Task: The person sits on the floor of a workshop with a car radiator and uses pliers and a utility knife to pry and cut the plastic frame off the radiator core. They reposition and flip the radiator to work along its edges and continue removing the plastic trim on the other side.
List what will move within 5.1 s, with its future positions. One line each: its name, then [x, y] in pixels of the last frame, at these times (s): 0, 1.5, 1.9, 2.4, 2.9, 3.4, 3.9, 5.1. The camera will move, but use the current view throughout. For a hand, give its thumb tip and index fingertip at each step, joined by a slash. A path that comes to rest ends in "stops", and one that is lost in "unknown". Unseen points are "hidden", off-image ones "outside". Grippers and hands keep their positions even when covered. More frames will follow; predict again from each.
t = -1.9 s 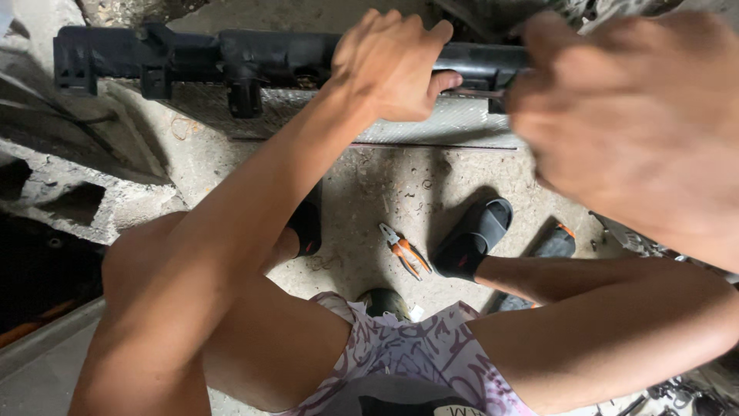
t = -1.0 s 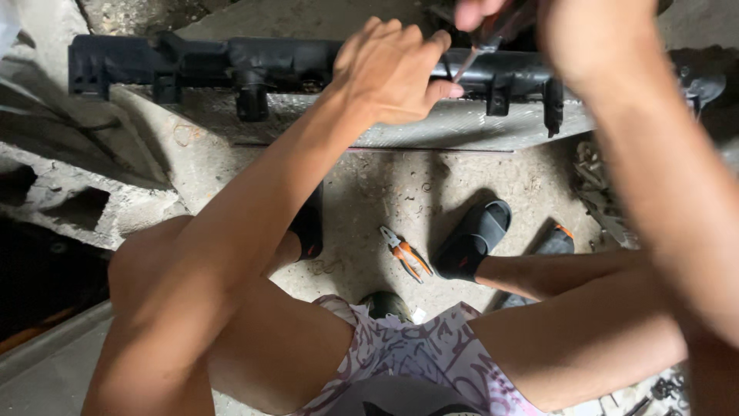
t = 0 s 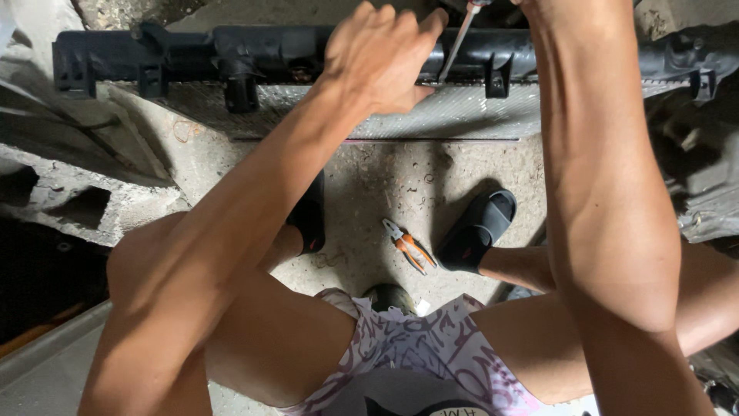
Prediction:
car radiator with black plastic tank: [398, 83] [394, 84] [394, 83] [399, 85] [405, 87] [414, 81] [412, 98] [371, 111]
screwdriver with dark red handle: hidden hidden [463, 30] [550, 112] [394, 199] [608, 21] outside outside
left hand: [423, 95]/[422, 15] [427, 93]/[429, 12] [428, 93]/[432, 9] [420, 92]/[430, 16] [413, 91]/[410, 28] [399, 91]/[380, 17] [384, 119]/[390, 51] [385, 149]/[387, 110]

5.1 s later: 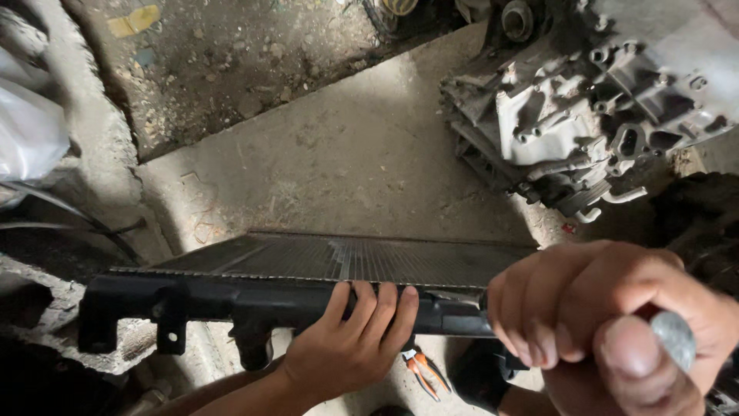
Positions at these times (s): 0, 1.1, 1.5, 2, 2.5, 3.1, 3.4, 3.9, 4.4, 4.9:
car radiator with black plastic tank: [387, 283] [398, 278] [402, 270] [407, 265] [412, 262] [419, 259] [417, 254] [422, 260] [436, 254] [437, 251]
screwdriver with dark red handle: [497, 303] [507, 210] [541, 284] [539, 303] [533, 311] [524, 271] [516, 265] [518, 245] [577, 342] [428, 325]
left hand: [398, 323]/[403, 286] [398, 303]/[405, 270] [404, 278]/[409, 243] [405, 276]/[410, 241] [404, 267]/[410, 237] [415, 258]/[418, 232] [414, 250]/[416, 229] [413, 251]/[414, 226] [392, 248]/[411, 209] [370, 254]/[411, 194]
right hand: [627, 344]/[582, 356] [581, 115]/[547, 164] [570, 265]/[539, 273] [571, 322]/[528, 294] [570, 350]/[523, 287] [585, 300]/[538, 259] [578, 308]/[530, 250] [579, 249]/[539, 216] [577, 316]/[538, 320] [387, 323]/[393, 304]

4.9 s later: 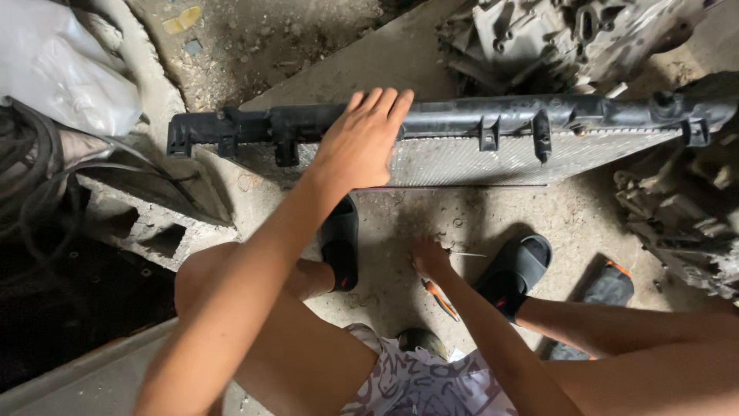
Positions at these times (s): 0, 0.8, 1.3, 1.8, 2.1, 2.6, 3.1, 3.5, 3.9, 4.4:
car radiator with black plastic tank: [433, 141] [432, 126] [423, 128] [426, 131] [409, 130] [385, 131] [382, 137] [400, 146] [401, 161] [384, 163]
left hand: [378, 152]/[405, 90] [350, 122]/[371, 57] [358, 127]/[373, 61] [351, 122]/[365, 55] [253, 82]/[234, 32] [189, 94]/[190, 65] [200, 89]/[198, 75] [223, 99]/[220, 85] [277, 134]/[284, 121] [286, 145]/[303, 139]
right hand: [407, 254]/[411, 238] [412, 198]/[419, 194] [436, 134]/[439, 62] [433, 130]/[433, 58] [435, 133]/[442, 63] [453, 123]/[465, 57] [448, 126]/[459, 61] [440, 167]/[446, 105] [430, 176]/[437, 129] [436, 182]/[440, 133]

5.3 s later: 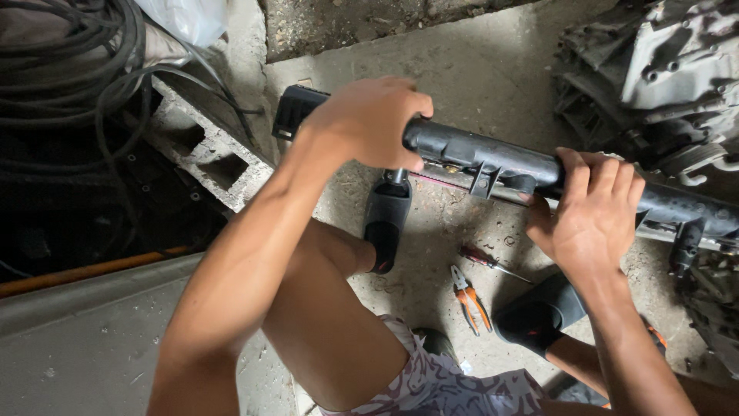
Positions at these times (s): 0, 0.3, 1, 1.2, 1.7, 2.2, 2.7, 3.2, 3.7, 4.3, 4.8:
car radiator with black plastic tank: [502, 171] [507, 170] [522, 170] [515, 168] [560, 181] [570, 193] [578, 192] [578, 181] [564, 183] [558, 182] [555, 180]
left hand: [409, 164]/[417, 122] [415, 154]/[431, 135] [393, 151]/[399, 132] [334, 100]/[342, 103] [289, 71]/[279, 45] [486, 118]/[505, 102] [498, 178]/[540, 111] [490, 169]/[533, 106] [531, 183]/[564, 127] [538, 190]/[570, 143] [532, 188]/[566, 142]
right hand: [530, 212]/[566, 151] [532, 209]/[564, 146] [528, 207]/[560, 140] [526, 216]/[562, 140] [511, 215]/[554, 143] [505, 208]/[550, 139] [509, 178]/[556, 134] [506, 177]/[558, 139] [701, 200]/[723, 175] [648, 236]/[710, 175] [635, 242]/[703, 177]

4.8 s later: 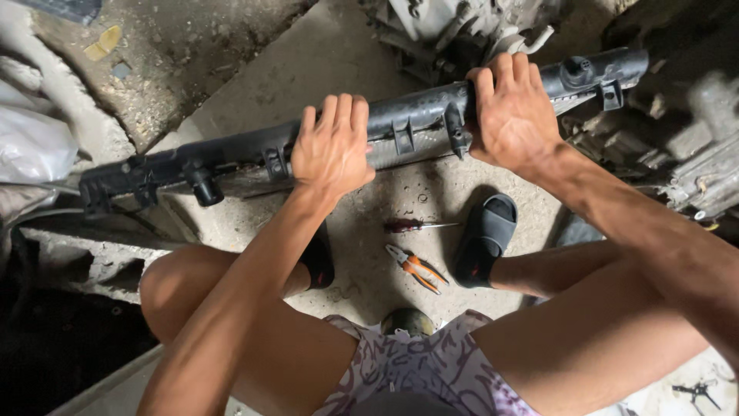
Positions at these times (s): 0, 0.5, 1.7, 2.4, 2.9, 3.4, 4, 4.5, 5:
car radiator with black plastic tank: [375, 139] [368, 138] [363, 191] [363, 185] [362, 191] [360, 192] [358, 190] [381, 199] [382, 192]
left hand: [365, 154]/[357, 106] [365, 155]/[357, 101] [319, 261]/[318, 217] [316, 258]/[321, 218] [320, 260]/[320, 222] [317, 261]/[319, 218] [313, 251]/[318, 214] [311, 270]/[315, 231] [302, 281]/[309, 236]
right hand: [472, 153]/[478, 75] [474, 136]/[477, 73] [529, 231]/[508, 176] [502, 223]/[495, 171] [512, 240]/[507, 188] [519, 223]/[511, 187] [518, 225]/[507, 182] [526, 246]/[527, 153] [662, 177]/[689, 157]

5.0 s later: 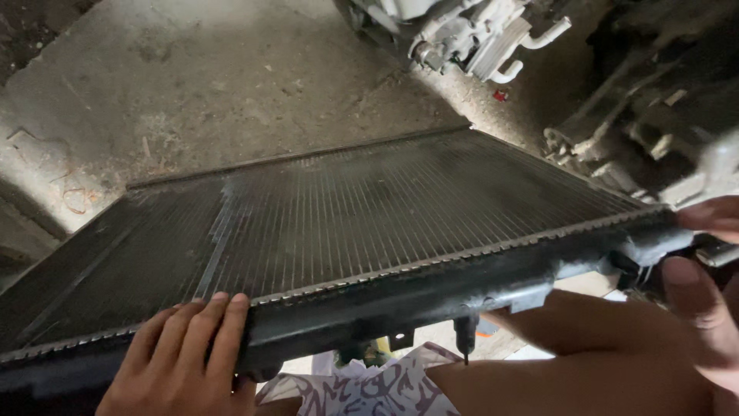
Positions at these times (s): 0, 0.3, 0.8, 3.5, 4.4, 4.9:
car radiator with black plastic tank: [335, 248] [339, 248] [309, 247] [254, 240] [311, 236] [332, 211]
left hand: [227, 364]/[233, 302] [226, 359]/[229, 299] [245, 344]/[238, 278] outside [233, 282]/[195, 211] [281, 231]/[274, 166]
right hand: [673, 268]/[699, 241] [705, 253]/[714, 241] [486, 319]/[505, 227] [432, 200]/[440, 153] [434, 236]/[394, 175] [430, 228]/[405, 169]

